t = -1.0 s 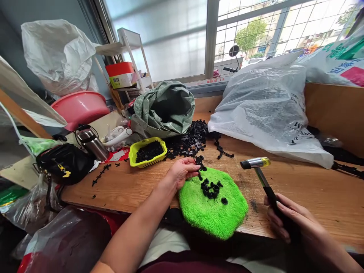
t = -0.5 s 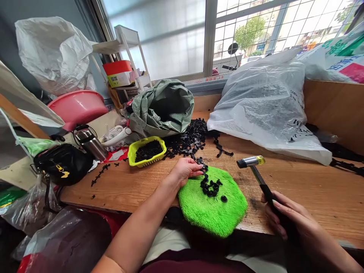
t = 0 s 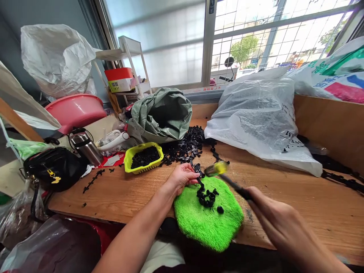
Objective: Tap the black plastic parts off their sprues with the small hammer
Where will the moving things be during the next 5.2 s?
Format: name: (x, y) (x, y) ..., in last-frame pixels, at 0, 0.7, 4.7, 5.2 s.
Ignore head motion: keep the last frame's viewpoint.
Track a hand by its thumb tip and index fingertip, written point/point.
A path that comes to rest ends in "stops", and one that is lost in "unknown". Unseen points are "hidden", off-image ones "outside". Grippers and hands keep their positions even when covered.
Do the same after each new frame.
small hammer with yellow tip and black handle: (234, 186) (224, 192) hidden (296, 202)
black plastic sprue with parts: (217, 156) (217, 156) (182, 198) (183, 187)
left hand: (204, 174)/(194, 172) (202, 175)/(193, 172) (191, 203)/(194, 194) (188, 191)/(189, 193)

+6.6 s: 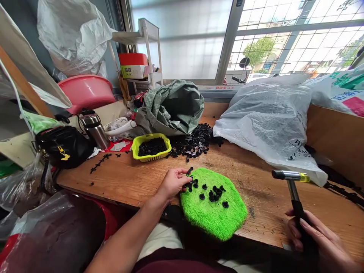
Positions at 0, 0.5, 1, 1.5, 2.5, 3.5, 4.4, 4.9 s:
small hammer with yellow tip and black handle: (296, 203) (291, 204) (223, 190) (230, 191) (230, 188) (226, 183) (219, 189) (256, 197)
black plastic sprue with parts: (190, 180) (191, 181) (191, 181) (191, 180) (192, 180) (191, 181) (193, 180) (198, 175)
left hand: (194, 179)/(193, 175) (195, 180)/(192, 175) (193, 180)/(191, 175) (195, 181)/(192, 176) (195, 181)/(192, 175) (196, 181)/(191, 174) (194, 180)/(190, 175) (203, 175)/(195, 169)
right hand: (296, 216)/(291, 214) (293, 212)/(286, 212) (234, 198)/(229, 202) (243, 202)/(234, 199) (244, 200)/(236, 198) (235, 198)/(230, 201) (234, 200)/(229, 204) (268, 212)/(260, 213)

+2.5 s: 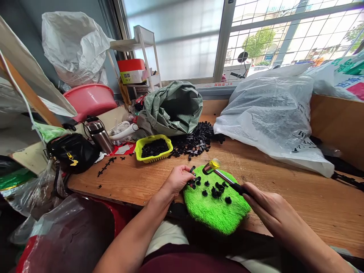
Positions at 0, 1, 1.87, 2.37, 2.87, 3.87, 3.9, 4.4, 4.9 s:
small hammer with yellow tip and black handle: (231, 184) (228, 178) (221, 185) (259, 191) (251, 190) (236, 188) (230, 192) (242, 196) (256, 200)
black plastic sprue with parts: (194, 177) (193, 179) (195, 178) (200, 172) (202, 174) (202, 174) (201, 173) (197, 196) (196, 196)
left hand: (197, 179)/(194, 173) (198, 178)/(193, 172) (197, 178)/(192, 173) (204, 172)/(197, 167) (206, 174)/(198, 169) (206, 174)/(196, 169) (207, 175)/(197, 169) (198, 187)/(201, 185) (198, 189)/(201, 187)
right hand: (245, 194)/(238, 193) (237, 193)/(232, 197) (236, 195)/(232, 200) (271, 205)/(263, 207) unknown

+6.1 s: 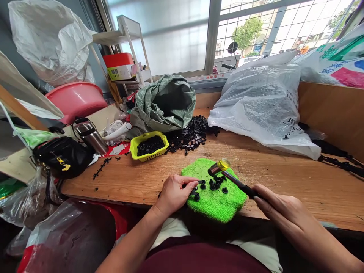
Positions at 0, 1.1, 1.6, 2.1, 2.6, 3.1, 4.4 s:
small hammer with yellow tip and black handle: (239, 184) (237, 186) (242, 182) (230, 193) (247, 186) (255, 203) (244, 201)
black plastic sprue with parts: (195, 190) (195, 191) (196, 191) (195, 193) (186, 178) (183, 169) (193, 180)
left hand: (196, 182)/(200, 181) (197, 183)/(200, 183) (197, 184)/(200, 182) (196, 184)/(199, 184) (186, 175)/(190, 174) (187, 174)/(181, 168) (201, 179)/(189, 174)
right hand: (256, 197)/(249, 201) (252, 198)/(245, 201) (256, 194)/(248, 197) (250, 200)/(244, 205) (264, 202)/(254, 203) (275, 216)/(264, 218) (262, 217)/(245, 208)

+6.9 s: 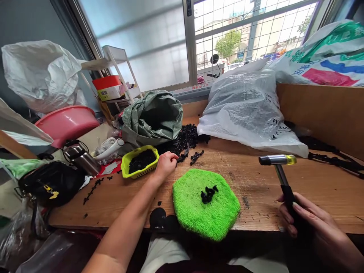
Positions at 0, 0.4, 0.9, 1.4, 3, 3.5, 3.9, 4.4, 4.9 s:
black plastic sprue with parts: (197, 157) (197, 157) (197, 157) (197, 157) (198, 151) (175, 183) (184, 184) (191, 182) (192, 183)
left hand: (175, 159)/(181, 160) (205, 184)/(209, 184) (191, 186)/(199, 188) (203, 201)/(201, 203) (193, 155)/(197, 154) (172, 180)/(179, 178) (190, 180)/(183, 174) (191, 181)/(190, 177) (193, 181)/(191, 177)
right hand: (293, 196)/(279, 199) (290, 203)/(280, 200) (292, 204)/(280, 200) (293, 205)/(281, 201) (296, 207)/(285, 205) (291, 205)/(282, 203) unknown

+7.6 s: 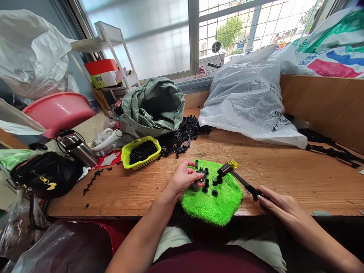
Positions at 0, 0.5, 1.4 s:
small hammer with yellow tip and black handle: (244, 183) (244, 183) (231, 186)
right hand: (259, 197)/(249, 194) (257, 196)/(248, 195) (251, 194)/(240, 190)

